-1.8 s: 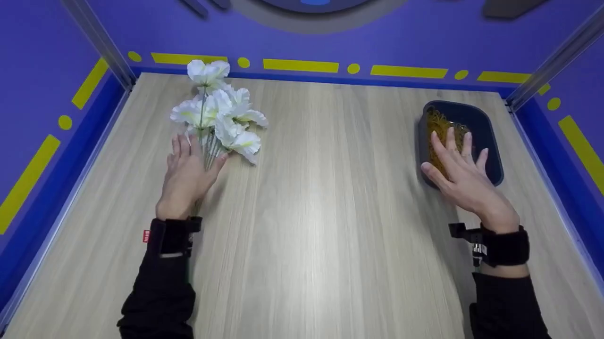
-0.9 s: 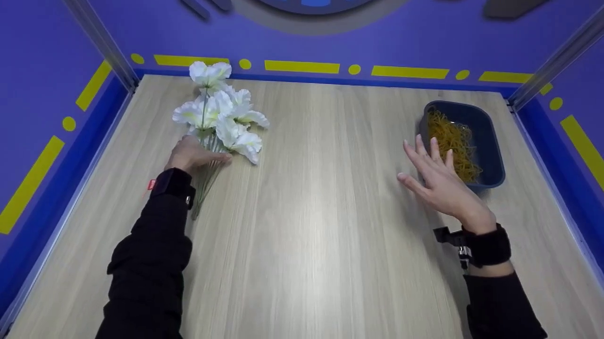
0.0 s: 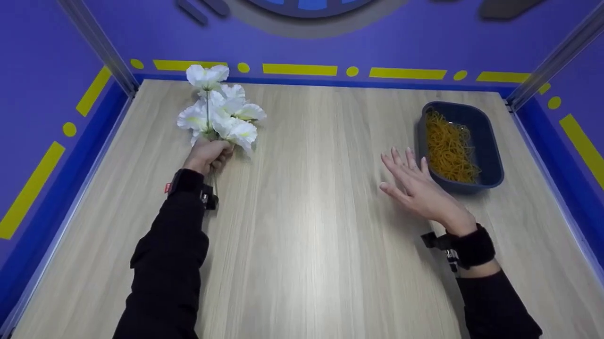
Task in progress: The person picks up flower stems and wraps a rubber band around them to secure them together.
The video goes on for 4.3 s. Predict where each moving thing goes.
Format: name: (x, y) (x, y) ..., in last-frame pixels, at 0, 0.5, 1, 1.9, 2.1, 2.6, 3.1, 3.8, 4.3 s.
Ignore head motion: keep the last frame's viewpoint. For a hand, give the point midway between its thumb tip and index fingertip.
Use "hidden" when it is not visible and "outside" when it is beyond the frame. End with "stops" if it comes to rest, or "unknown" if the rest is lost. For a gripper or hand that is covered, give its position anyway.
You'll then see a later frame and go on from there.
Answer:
bunch of white artificial flowers: (219, 125) (218, 115) (217, 110) (271, 146) (271, 148) (269, 146) (269, 142) (268, 142) (258, 144)
left hand: (234, 154) (231, 141) (241, 135) (306, 168) (306, 169) (301, 162) (301, 157) (302, 154) (290, 154)
right hand: (385, 175) (384, 176) (378, 177) (338, 211) (339, 206) (339, 205) (339, 206) (337, 208) (330, 207)

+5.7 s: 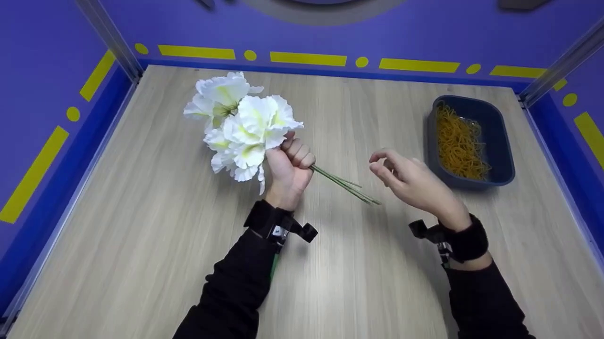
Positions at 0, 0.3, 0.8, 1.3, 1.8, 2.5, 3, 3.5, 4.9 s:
right hand: (375, 170) (412, 150) (444, 146) (452, 154) (452, 160) (451, 163) (449, 166) (451, 167) (465, 146)

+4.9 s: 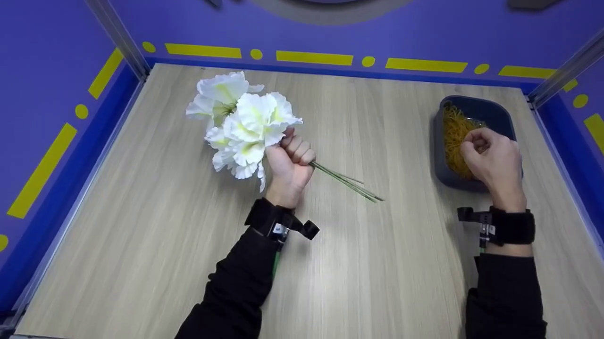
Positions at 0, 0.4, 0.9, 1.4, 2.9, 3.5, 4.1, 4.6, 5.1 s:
bunch of white artificial flowers: (261, 135) (260, 135) (261, 135) (261, 134) (260, 134) (262, 135) (275, 137) (293, 143) (293, 140)
yellow rubber band: hidden (454, 142) (445, 145) (416, 154) (375, 190) (372, 185) (365, 189) stops
left hand: (289, 142) (288, 143) (289, 142) (288, 141) (289, 143) (291, 142) (305, 147) (322, 154) (321, 156)
right hand: (469, 147) (464, 141) (452, 144) (420, 163) (383, 197) (383, 190) (375, 191) (373, 183) (368, 178)

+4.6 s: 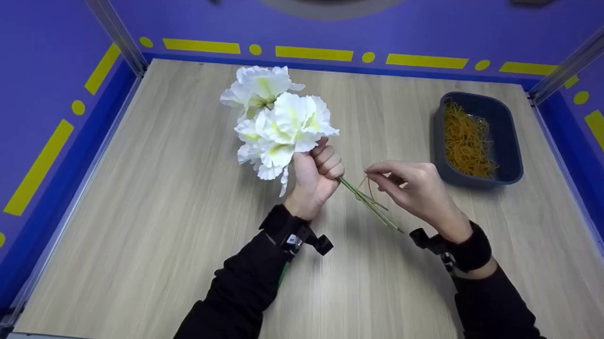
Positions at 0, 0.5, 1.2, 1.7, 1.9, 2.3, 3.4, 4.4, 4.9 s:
bunch of white artificial flowers: (291, 139) (291, 137) (262, 135) (247, 137) (253, 134) (285, 132) (271, 137) (249, 134) (290, 129)
yellow rubber band: (364, 187) (366, 187) (346, 182) (336, 184) (341, 184) (364, 188) (351, 191) (339, 189) (363, 195)
left hand: (320, 151) (319, 153) (291, 146) (279, 144) (284, 143) (315, 153) (300, 153) (282, 147) (313, 156)
right hand: (371, 180) (366, 175) (338, 204) (334, 215) (344, 212) (378, 184) (336, 206) (350, 220) (382, 185)

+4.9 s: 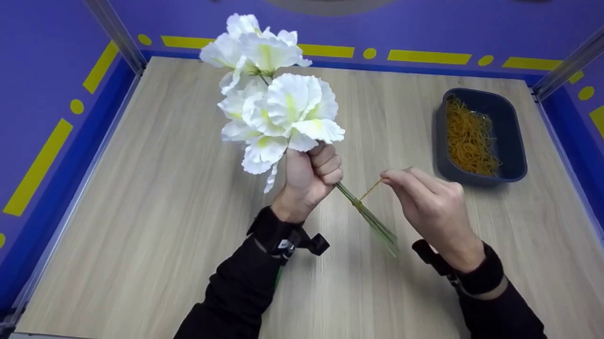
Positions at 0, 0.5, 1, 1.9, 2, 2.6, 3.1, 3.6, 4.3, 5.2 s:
bunch of white artificial flowers: (292, 128) (274, 122) (285, 131) (241, 138) (236, 138) (275, 135) (255, 132) (239, 140) (239, 134) (239, 132)
yellow rubber band: (365, 195) (356, 191) (369, 194) (337, 184) (334, 184) (352, 192) (349, 189) (336, 179) (338, 177) (345, 176)
left hand: (314, 155) (301, 144) (314, 157) (271, 149) (268, 148) (308, 155) (284, 152) (272, 146) stops
right hand: (385, 184) (385, 189) (384, 173) (334, 220) (333, 222) (375, 194) (360, 191) (336, 210) (363, 210) (389, 188)

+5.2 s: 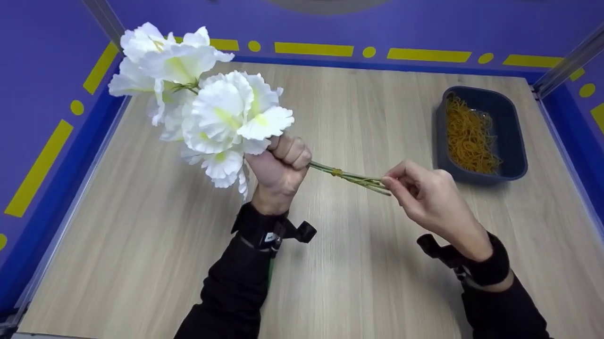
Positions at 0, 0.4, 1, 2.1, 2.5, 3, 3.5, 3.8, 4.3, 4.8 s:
bunch of white artificial flowers: (238, 132) (232, 131) (248, 130) (276, 130) (276, 129) (277, 130) (279, 130) (282, 130) (295, 128) (300, 121)
yellow rubber band: (344, 175) (342, 176) (350, 185) (358, 198) (359, 197) (361, 197) (359, 196) (358, 198) (354, 203) (348, 201)
left hand: (270, 148) (264, 145) (281, 146) (304, 151) (305, 147) (306, 148) (307, 150) (310, 151) (319, 151) (324, 145)
right hand: (388, 187) (387, 190) (377, 193) (365, 200) (368, 198) (371, 206) (362, 208) (360, 212) (361, 220) (355, 219)

